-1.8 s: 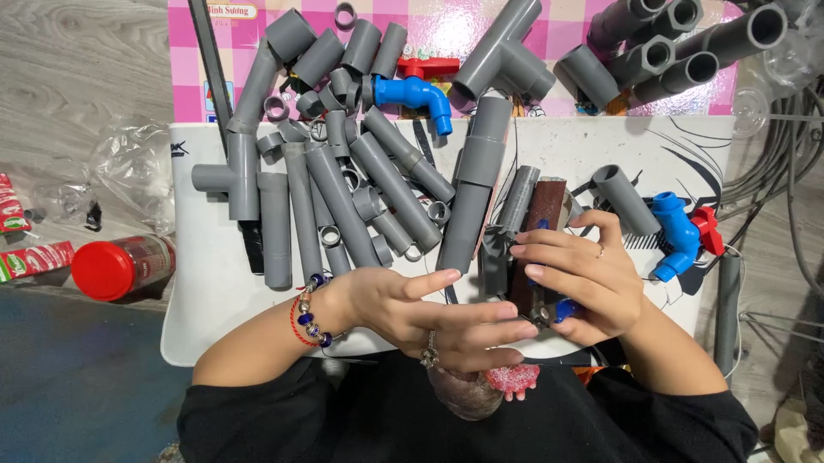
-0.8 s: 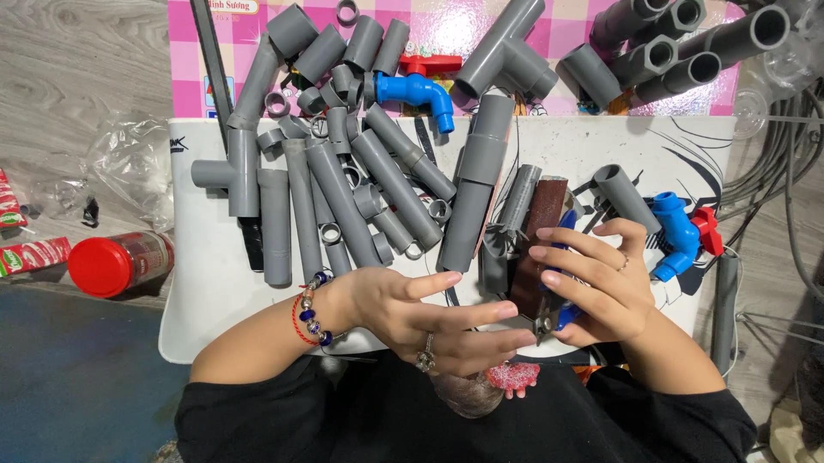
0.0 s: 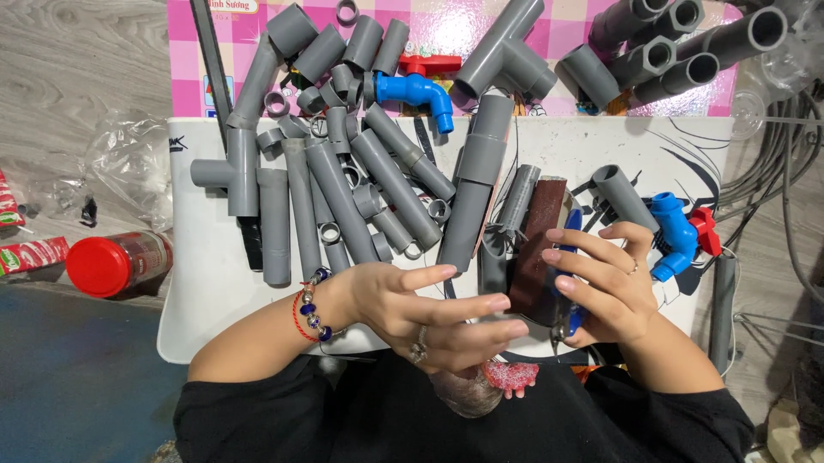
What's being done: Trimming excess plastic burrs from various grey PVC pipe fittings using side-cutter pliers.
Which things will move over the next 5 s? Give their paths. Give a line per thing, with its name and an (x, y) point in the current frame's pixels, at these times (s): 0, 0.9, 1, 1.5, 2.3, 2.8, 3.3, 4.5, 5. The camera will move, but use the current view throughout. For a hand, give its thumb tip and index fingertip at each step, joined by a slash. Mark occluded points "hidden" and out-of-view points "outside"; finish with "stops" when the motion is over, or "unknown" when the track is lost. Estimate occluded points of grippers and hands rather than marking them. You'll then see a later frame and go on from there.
blue-handled side-cutter pliers: (565, 295) (530, 284) (530, 282) (545, 274) (556, 284) (545, 284) stops
left hand: (473, 362)/(506, 339) (489, 313)/(488, 317) (487, 316)/(481, 319) (497, 322)/(511, 330) (496, 367)/(522, 351) (485, 376)/(516, 358) (493, 371)/(508, 361) (488, 381)/(510, 361) (494, 378)/(509, 361)
right hand: (574, 342)/(558, 280) (525, 320)/(508, 262) (523, 321)/(508, 264) (534, 305)/(525, 244) (559, 310)/(539, 258) (553, 311)/(527, 261) (546, 310)/(522, 261) (549, 321)/(517, 272) (549, 319)/(518, 271)

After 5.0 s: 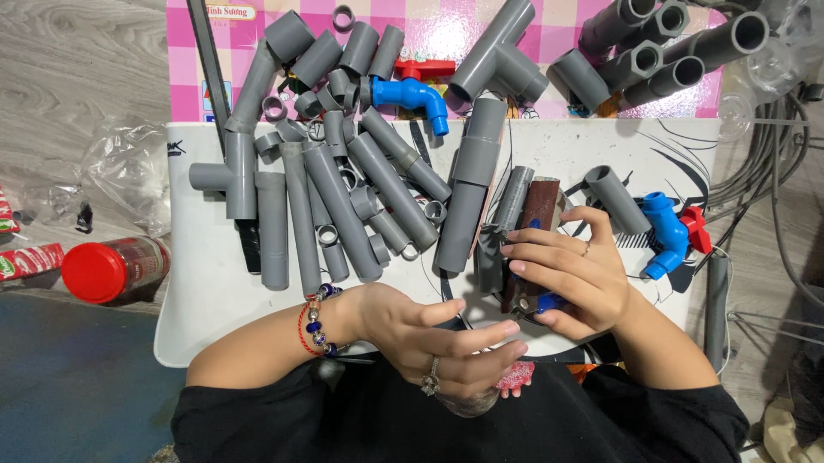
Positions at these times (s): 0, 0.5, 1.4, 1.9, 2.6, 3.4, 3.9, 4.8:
blue-handled side-cutter pliers: (537, 286) (537, 286) (536, 289) (541, 292) (542, 292) (534, 276) (518, 284) (498, 279)
left hand: (491, 374)/(506, 357) (487, 371)/(505, 355) (484, 368)/(510, 348) (481, 374)/(508, 351) (479, 377)/(506, 354) (474, 367)/(488, 357) (508, 316)/(512, 245) (503, 310)/(499, 254)
right hand: (545, 315)/(514, 269) (544, 314)/(513, 268) (547, 320)/(521, 270) (548, 325)/(527, 272) (551, 324)/(528, 270) (527, 306)/(530, 256) (503, 312)/(509, 260) (511, 324)/(500, 258)

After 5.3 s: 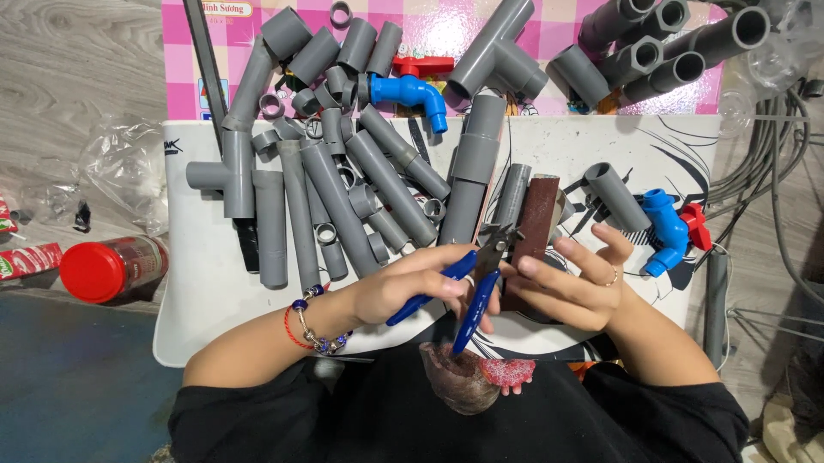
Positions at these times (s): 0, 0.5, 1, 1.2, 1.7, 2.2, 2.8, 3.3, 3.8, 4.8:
blue-handled side-cutter pliers: (474, 273) (469, 305) (471, 320) (471, 320) (469, 320) (479, 320) (480, 333) (480, 334) (476, 326) (414, 208)
left hand: (460, 292)/(512, 277) (441, 310)/(491, 312) (446, 319)/(487, 332) (446, 319)/(484, 332) (453, 325)/(495, 326) (479, 352)/(499, 318) (483, 349)/(503, 337) (480, 342)/(500, 337) (466, 347)/(505, 333) (430, 230)/(439, 203)
right hand: (515, 267)/(509, 289) (512, 291)/(514, 310) (510, 318)/(514, 327) (513, 317)/(513, 324) (576, 296)/(559, 279) (541, 293)/(525, 305) (536, 296)/(525, 299) (535, 298)/(526, 296) (541, 307)/(531, 307) (550, 293)/(524, 271)

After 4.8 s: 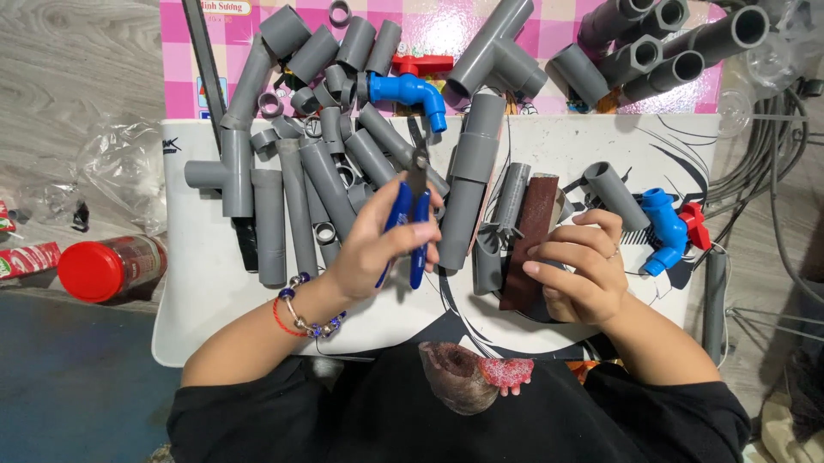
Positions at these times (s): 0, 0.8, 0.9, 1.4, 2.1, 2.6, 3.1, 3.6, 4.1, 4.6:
blue-handled side-cutter pliers: (413, 206) (464, 272) (466, 272) (551, 228) (569, 205) (562, 200) (561, 198) (562, 199) (548, 260) (516, 257)
short grey PVC ring: (324, 95) (324, 95) (324, 95) (324, 95) (324, 95) (318, 96) (312, 97) (306, 98) (447, 240) (460, 257)
left hand: (430, 228)/(438, 201) (493, 312)/(471, 241) (499, 326)/(468, 246) (390, 147)/(377, 127) (255, 114)/(286, 99) (271, 121)/(322, 87) (276, 111)/(303, 104) (284, 116)/(314, 102) (439, 255)/(440, 232) (455, 276)/(460, 232)
right hand: (550, 291)/(524, 269) (481, 346)/(484, 275) (463, 348)/(481, 269) (566, 307)/(510, 223) (582, 262)/(519, 216) (577, 254)/(514, 212) (577, 250)/(514, 209) (577, 252)/(516, 211) (517, 296)/(527, 224) (498, 274)/(512, 224)

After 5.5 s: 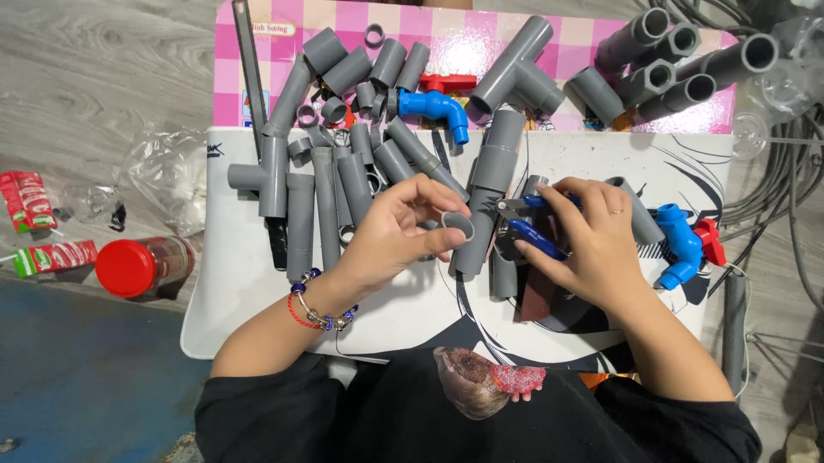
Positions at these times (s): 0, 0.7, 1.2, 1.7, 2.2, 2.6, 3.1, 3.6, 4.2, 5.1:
blue-handled side-cutter pliers: (530, 219) (549, 214) stops
short grey PVC ring: (456, 228) (477, 217) (473, 226) (471, 228) stops
left hand: (463, 239)/(454, 214) (477, 225)/(463, 200) (472, 232)/(455, 206) (472, 233)/(453, 206) stops
right hand: (522, 240)/(540, 188) (691, 318)/(703, 328) (678, 350)/(687, 329) (679, 322)/(682, 303) (691, 340)/(694, 319) (695, 330)/(692, 307) (683, 338)/(678, 318) (679, 340)/(677, 318) (673, 338)/(670, 317) (669, 340)/(663, 318)

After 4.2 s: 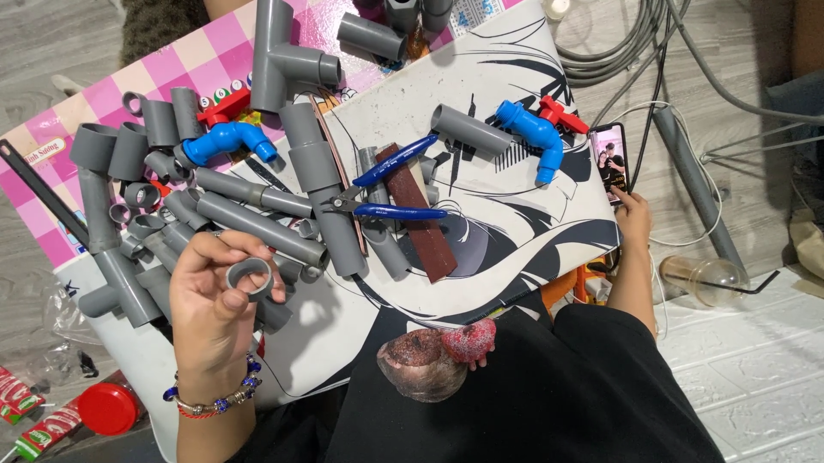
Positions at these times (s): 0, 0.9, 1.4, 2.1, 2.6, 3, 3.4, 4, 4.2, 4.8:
blue-handled side-cutter pliers: (373, 192) (373, 192) (373, 192) (370, 194) (386, 185) (382, 233) (373, 232) (382, 235) stops
short grey PVC ring: (250, 279) (250, 278) (250, 277) (197, 249) (229, 239) (257, 258) (240, 273) stops
left hand: (239, 290)/(236, 258) (239, 289)/(237, 257) (240, 289)/(236, 258) (186, 253)/(194, 216) (218, 246)/(234, 206) (273, 275)/(240, 242) (261, 283)/(217, 268) stops
right hand: (625, 204)/(613, 187) (622, 208)/(608, 191) (633, 205)/(628, 184) (329, 214)/(317, 197) (356, 217)/(329, 167) (338, 283)/(316, 223) (324, 274)/(298, 222) (335, 281)/(314, 230) (332, 277)/(312, 228) (334, 276)/(318, 233)

